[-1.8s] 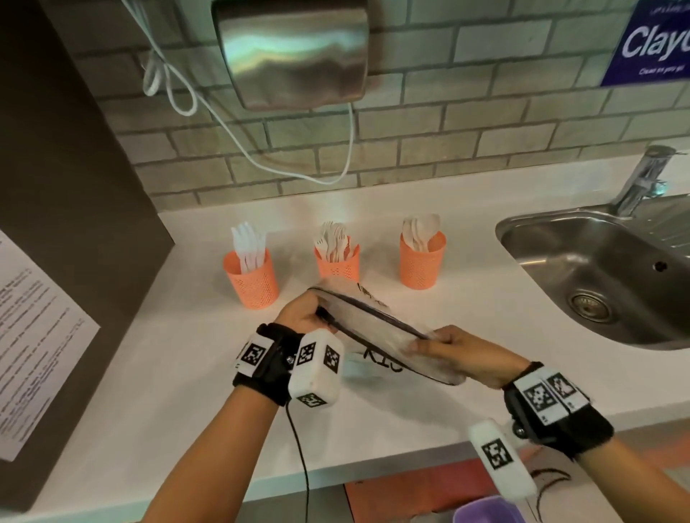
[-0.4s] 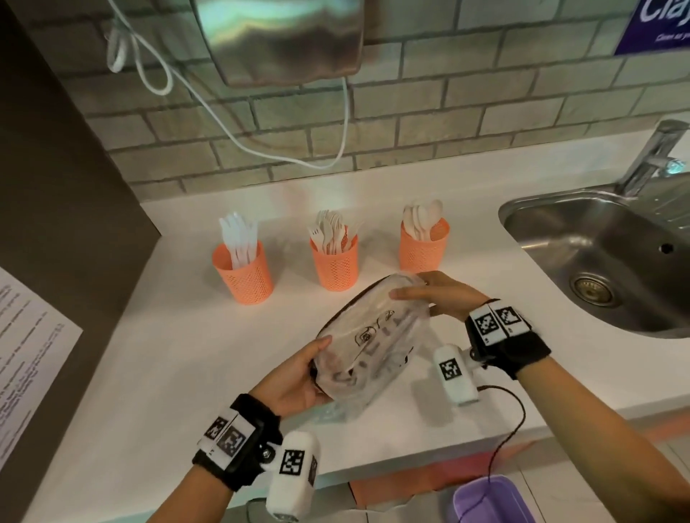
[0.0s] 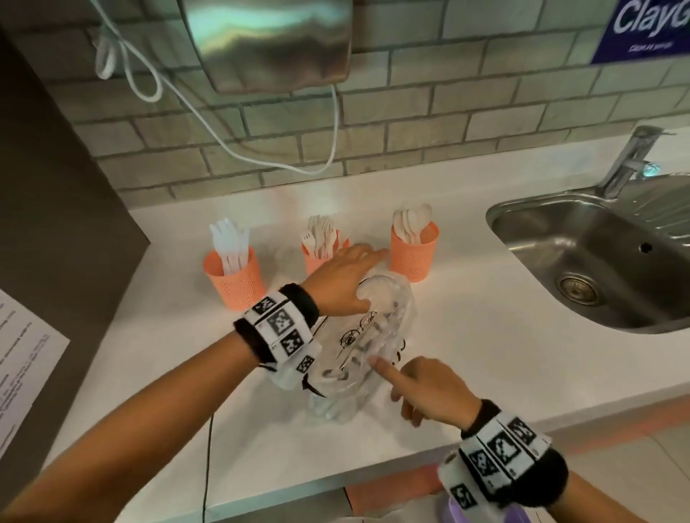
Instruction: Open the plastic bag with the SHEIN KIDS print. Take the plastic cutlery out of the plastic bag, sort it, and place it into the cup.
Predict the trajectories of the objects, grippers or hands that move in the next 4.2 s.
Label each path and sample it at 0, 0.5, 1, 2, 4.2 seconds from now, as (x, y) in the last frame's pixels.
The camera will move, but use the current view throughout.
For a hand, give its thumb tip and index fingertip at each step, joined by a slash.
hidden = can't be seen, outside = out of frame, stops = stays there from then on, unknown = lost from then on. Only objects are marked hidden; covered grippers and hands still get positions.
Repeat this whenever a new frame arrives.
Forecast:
translucent printed plastic zip bag: (358, 345) (356, 354) (339, 354) (355, 363) (342, 359)
left hand: (371, 301)/(387, 246) (357, 290)/(350, 290) (306, 334)/(303, 337) (315, 339)/(322, 336) unknown
right hand: (369, 354)/(395, 396) (409, 344)/(406, 351) (369, 329)/(393, 300) (388, 329)/(379, 324) unknown

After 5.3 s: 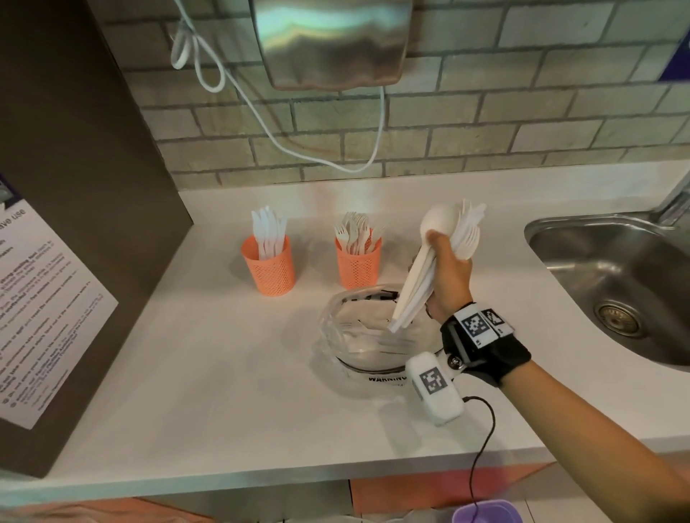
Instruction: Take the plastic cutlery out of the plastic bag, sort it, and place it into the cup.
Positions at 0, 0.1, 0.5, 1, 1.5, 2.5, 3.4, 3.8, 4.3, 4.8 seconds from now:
bunch of white plastic cutlery: hidden hidden (430, 258) (413, 273) (423, 273) (400, 307) (405, 302) (397, 301) stops
bunch of white plastic knives: hidden hidden hidden hidden hidden hidden (310, 223) (353, 247) (354, 245) (330, 253)

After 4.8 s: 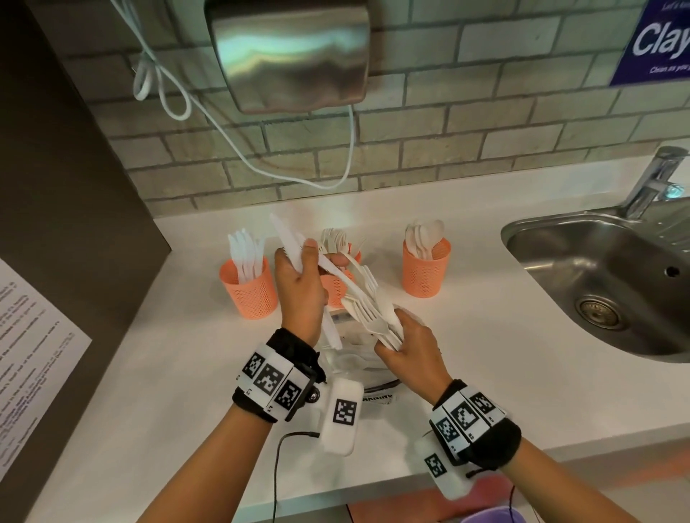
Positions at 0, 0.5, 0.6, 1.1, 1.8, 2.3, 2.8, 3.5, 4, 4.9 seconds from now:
bunch of white plastic cutlery: (376, 316) (367, 311) (364, 311) (390, 314) (384, 308) (382, 324) (416, 325) (398, 330) (395, 331) (381, 316)
bunch of white plastic knives: (304, 275) (292, 246) (294, 243) (253, 256) (334, 277) (329, 224) (321, 246) (333, 273) (316, 262) (282, 256)
left hand: (311, 238)/(312, 246) (294, 216)/(319, 224) (317, 221)/(325, 234) (222, 221)/(244, 225) (363, 250)/(370, 299) (352, 241)/(353, 239) (352, 271)/(363, 259) (379, 299)/(383, 294) (341, 269)/(347, 277) (288, 232)/(298, 241)
right hand: (375, 342)/(374, 316) (368, 349)/(362, 320) (365, 350)/(356, 322) (379, 352)/(376, 341) (364, 308)/(369, 326) (370, 350)/(369, 347) (383, 354)/(404, 350) (388, 376)/(392, 360) (383, 375)/(371, 361) (365, 347)/(352, 340)

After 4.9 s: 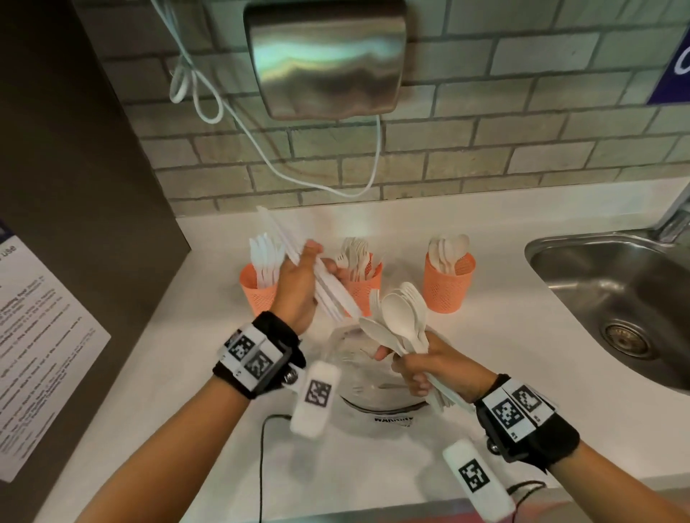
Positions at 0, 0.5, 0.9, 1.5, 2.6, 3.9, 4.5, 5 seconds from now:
bunch of white plastic cutlery: (408, 334) (409, 318) (405, 315) (403, 309) (429, 330) (419, 333) (422, 317) (420, 316)
bunch of white plastic knives: (308, 265) (239, 221) (264, 258) (271, 259) stops
bunch of white plastic forks: hidden hidden hidden hidden (363, 297) (362, 327) (377, 316) (395, 313)
left hand: (315, 241)/(325, 251) (247, 220)/(254, 216) (270, 251)/(258, 237) (364, 266)/(374, 276) (396, 299)/(396, 290) (351, 289)/(356, 292) (412, 312)/(403, 302) (426, 319)/(402, 301)
right hand: (390, 365)/(376, 357) (383, 316)/(369, 325) (380, 305)/(368, 318) (372, 329)/(386, 330) (411, 343)/(368, 332) (393, 330)/(376, 330) (403, 319)/(409, 309) (400, 327)/(408, 313)

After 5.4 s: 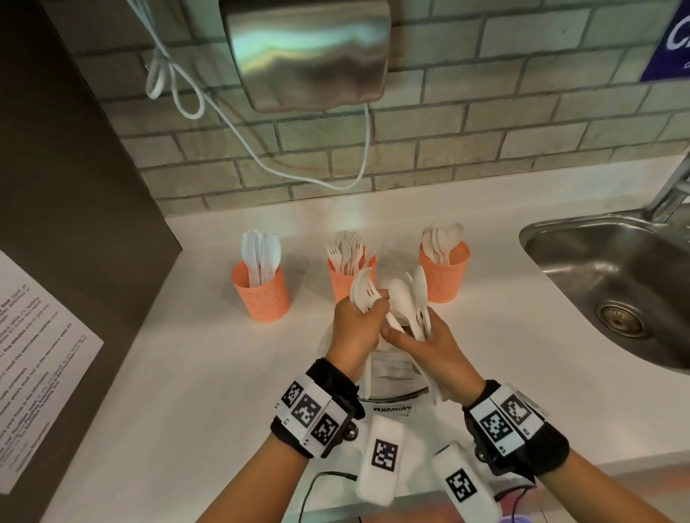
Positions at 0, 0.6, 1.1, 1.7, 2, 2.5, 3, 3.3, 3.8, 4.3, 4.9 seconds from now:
bunch of white plastic cutlery: (413, 318) (434, 313) (463, 298) (478, 270) hidden hidden hidden (442, 246) stops
bunch of white plastic forks: (369, 299) (325, 211) (361, 236) (353, 255) stops
left hand: (382, 302)/(392, 296) (330, 178)/(337, 188) (378, 221)/(377, 220) (358, 206)/(374, 198) unknown
right hand: (380, 328)/(390, 309) (407, 300)/(431, 329) (436, 284)/(461, 315) (449, 255)/(458, 276) unknown

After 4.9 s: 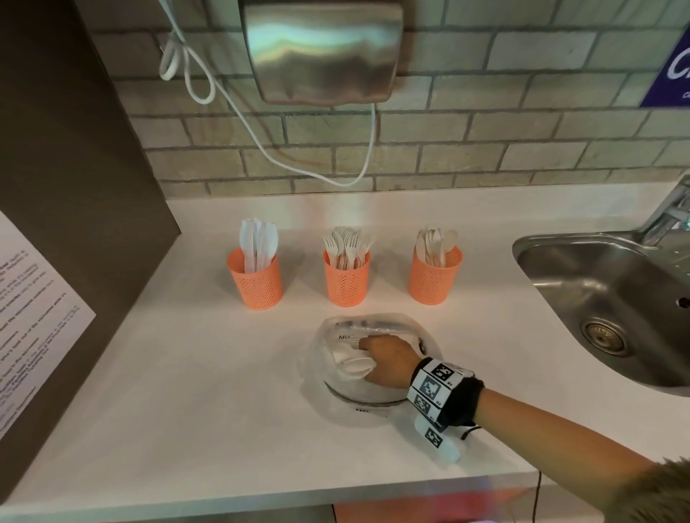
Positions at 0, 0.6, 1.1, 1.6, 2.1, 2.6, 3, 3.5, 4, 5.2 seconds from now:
bunch of white plastic cutlery: hidden hidden hidden (382, 309) (412, 255) (399, 285) (403, 298) (386, 321) (391, 324) (390, 310)
few white plastic knives: hidden hidden hidden hidden hidden hidden hidden (363, 303) (364, 303) (288, 276)

